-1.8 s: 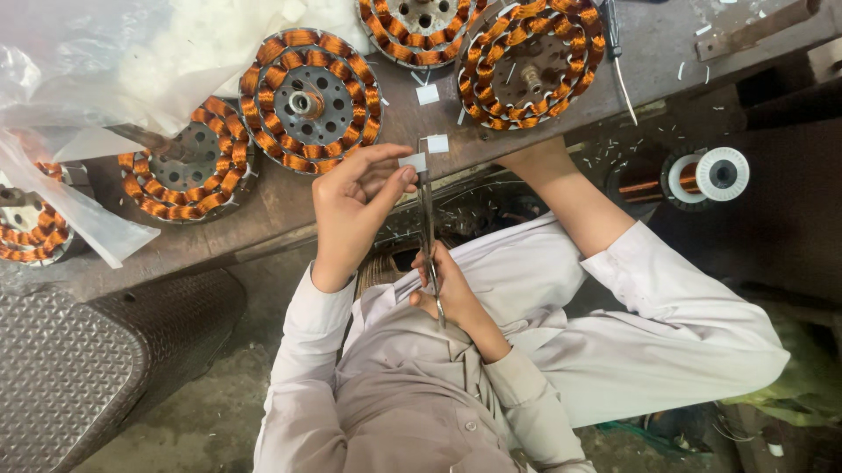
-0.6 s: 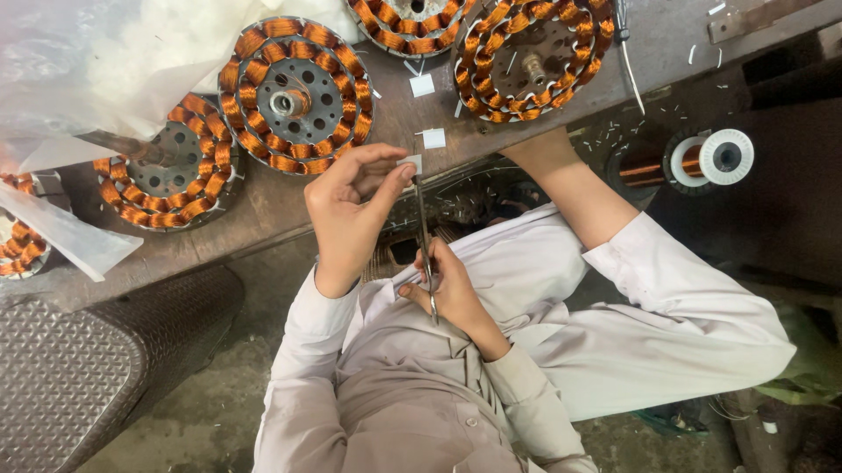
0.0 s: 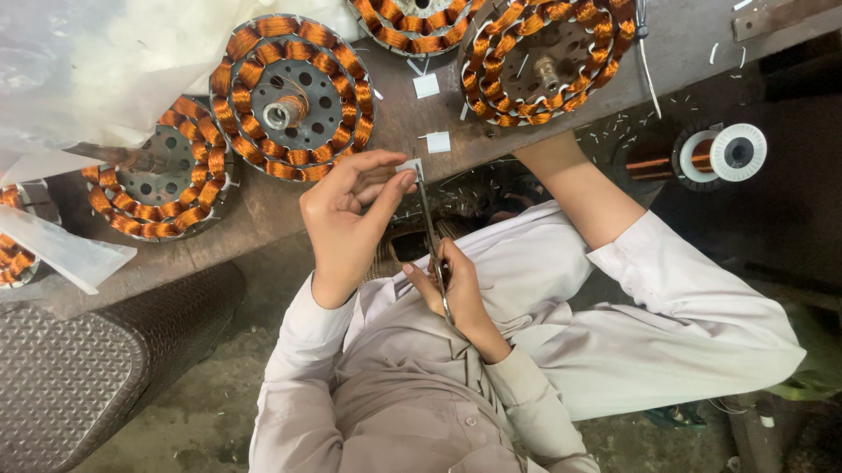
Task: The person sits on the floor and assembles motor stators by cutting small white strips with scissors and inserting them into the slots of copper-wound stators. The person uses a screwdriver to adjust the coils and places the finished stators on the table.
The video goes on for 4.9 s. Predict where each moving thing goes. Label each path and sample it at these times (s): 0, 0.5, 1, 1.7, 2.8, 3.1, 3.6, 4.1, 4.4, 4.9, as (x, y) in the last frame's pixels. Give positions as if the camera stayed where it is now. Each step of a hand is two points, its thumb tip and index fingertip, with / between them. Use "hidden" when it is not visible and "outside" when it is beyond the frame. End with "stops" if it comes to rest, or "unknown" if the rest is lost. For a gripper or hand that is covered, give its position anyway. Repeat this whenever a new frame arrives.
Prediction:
large metal scissors: (433, 244) (432, 242) (432, 239) (427, 246) (424, 243) (423, 242) (494, 386) stops
small white insulation piece: (409, 169) (412, 167) (415, 168) (402, 160) (401, 162) (405, 159) (453, 191) (553, 250) (551, 244) (542, 247)
left hand: (403, 177)/(396, 154) (405, 176)/(399, 150) (412, 177)/(401, 162) (401, 168)/(397, 144) (402, 169)/(397, 146) (396, 170)/(389, 150) (444, 195)/(446, 181) (549, 244)/(554, 237) (545, 239)/(551, 236) (534, 242)/(540, 241)
right hand: (406, 267)/(438, 273) (414, 262)/(440, 271) (411, 263)/(436, 269) (406, 267)/(435, 273) (409, 262)/(441, 279) (405, 274)/(434, 287) (524, 452)/(530, 407) (558, 257)/(564, 242) (553, 248)/(558, 239) (548, 252)/(552, 246)

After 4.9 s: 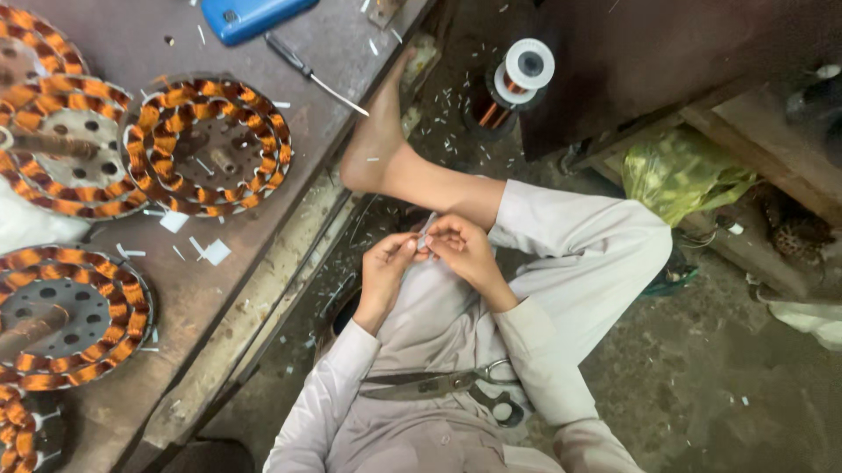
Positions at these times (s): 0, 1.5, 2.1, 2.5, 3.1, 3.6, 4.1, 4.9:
small white insulation piece: (424, 242) (419, 243) (411, 239) (414, 242) (417, 248) (401, 248) (404, 245) (387, 248)
left hand: (412, 244)/(420, 238) (405, 241)/(412, 233) (409, 247)/(409, 233) (408, 246)/(412, 236) (409, 255)/(412, 244) (394, 248)/(396, 241) (397, 250)/(399, 243) (374, 258)/(361, 247)
right hand: (430, 241)/(431, 234) (429, 242)/(424, 233) (419, 239)/(417, 231) (422, 240)/(419, 230) (424, 247)/(423, 240) (407, 251)/(405, 243) (414, 249)/(409, 243) (403, 242)/(399, 233)

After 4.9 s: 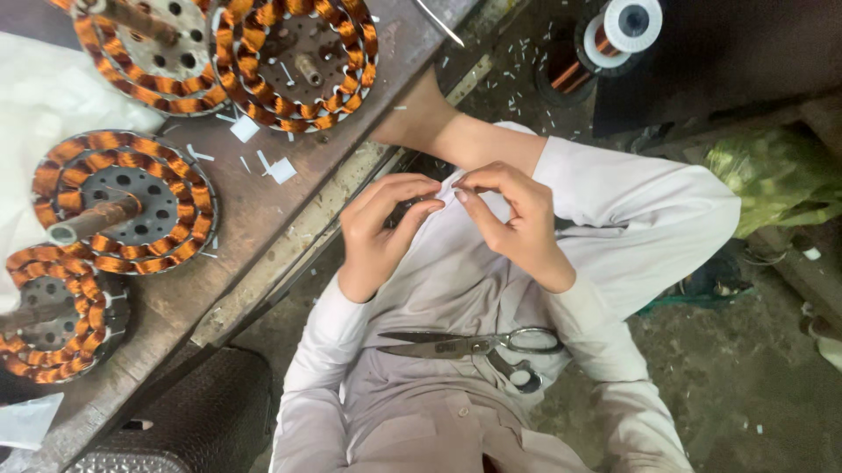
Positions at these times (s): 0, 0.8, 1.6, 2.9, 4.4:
small white insulation piece: (447, 192) (417, 100) (340, 130) (340, 108) (366, 115)
copper-wound stator with shaft: (293, 56) (321, 93) (314, 104) (309, 99) (328, 112)
left hand: (432, 199)/(423, 183) (324, 100)/(284, 74) (329, 134)/(299, 113) (334, 132)/(318, 108) (356, 139)/(301, 90)
right hand: (463, 190)/(463, 180) (428, 105)/(434, 95) (370, 138)/(347, 130) (364, 124)/(341, 104) (368, 128)/(367, 110)

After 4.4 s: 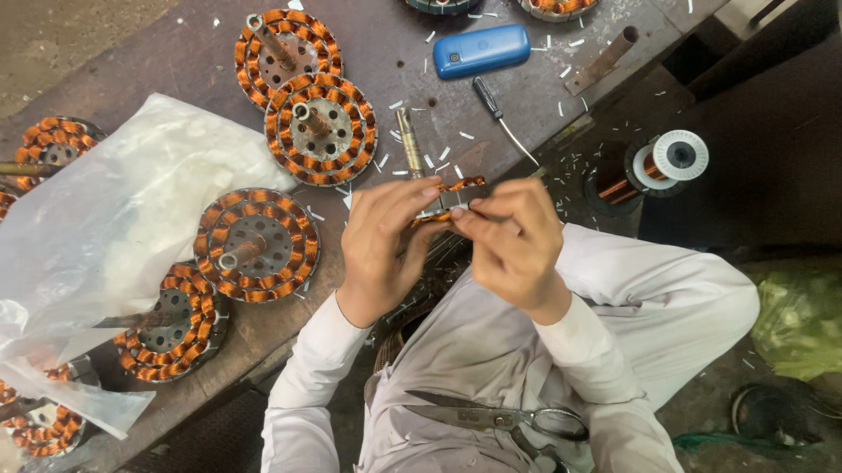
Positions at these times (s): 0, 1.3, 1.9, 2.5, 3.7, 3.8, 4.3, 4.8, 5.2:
small white insulation piece: (459, 209) (417, 251) hidden hidden hidden hidden hidden hidden hidden
copper-wound stator with shaft: (432, 204) (422, 246) (417, 242) (404, 243) (392, 224) (390, 224) (423, 196) (427, 181) (426, 167)
left hand: (446, 224)/(425, 190) (423, 268)/(403, 237) (424, 271)/(422, 244) (431, 274)/(418, 245) (431, 252)/(410, 219) (438, 258)/(418, 218) (466, 217)/(441, 171) (457, 186)/(431, 159) (440, 165)/(441, 156)
right hand: (458, 218)/(462, 206) (409, 291)/(427, 227) (410, 291)/(425, 227) (410, 305)/(429, 230) (450, 240)/(469, 224) (458, 232)/(468, 222) (482, 207)/(512, 200) (476, 194)/(493, 176) (474, 198)/(483, 158)

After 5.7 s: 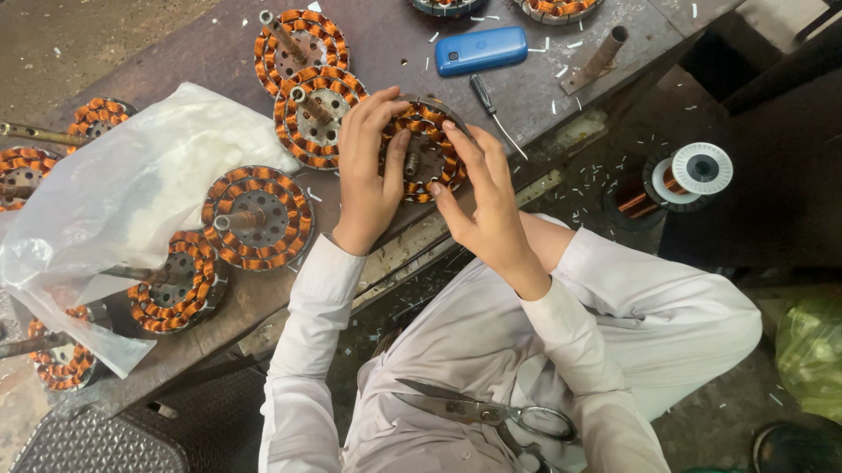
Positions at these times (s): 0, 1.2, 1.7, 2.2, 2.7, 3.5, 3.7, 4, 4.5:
large metal scissors: (487, 413) (491, 421) (506, 400) (513, 282) (416, 295) (406, 294) (408, 295) (413, 301) (416, 297)
copper-wound stator with shaft: (417, 151) (391, 147) stops
small white insulation piece: hidden hidden (317, 243) (301, 277) (299, 273) (298, 269) (303, 264) (311, 260) (318, 254)
left hand: (403, 131)/(401, 105) (347, 225)/(346, 214) (312, 253)/(308, 241) (292, 277)/(300, 263) (300, 281)/(299, 265) (295, 275)/(295, 262) (299, 272)/(300, 259) (306, 267)/(306, 255) (315, 260)/(313, 245)
right hand: (437, 188)/(451, 126) outside/(527, 430) (541, 436)/(545, 418) (549, 309)/(536, 268) (424, 339)/(422, 312) (402, 323)/(419, 318) (406, 323)/(423, 320) (415, 323)/(438, 316) (415, 326)/(436, 312)

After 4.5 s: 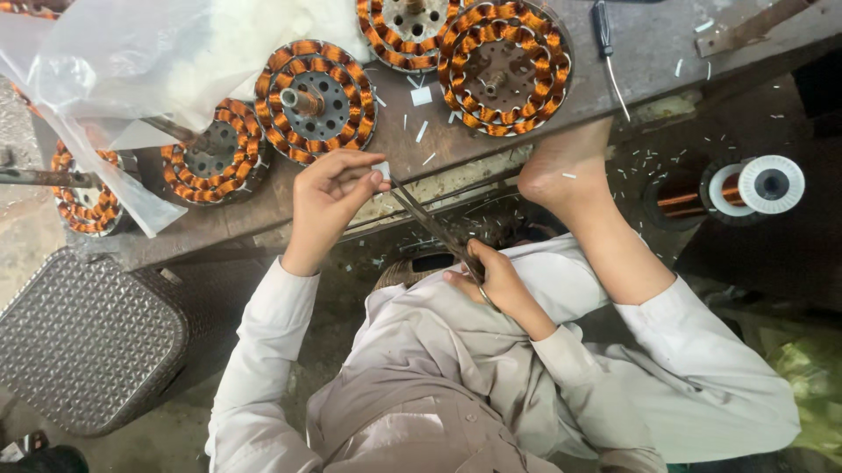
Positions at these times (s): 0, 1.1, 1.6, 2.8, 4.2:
large metal scissors: (454, 246) (454, 245) (451, 244) (449, 243) (424, 226)
small white insulation piece: (382, 171) (392, 168) (393, 168) (389, 169) (398, 176)
right hand: (446, 276)/(471, 269) (445, 262)/(475, 264) (440, 261)/(471, 259) (445, 262)/(471, 266) (412, 241)/(438, 234)

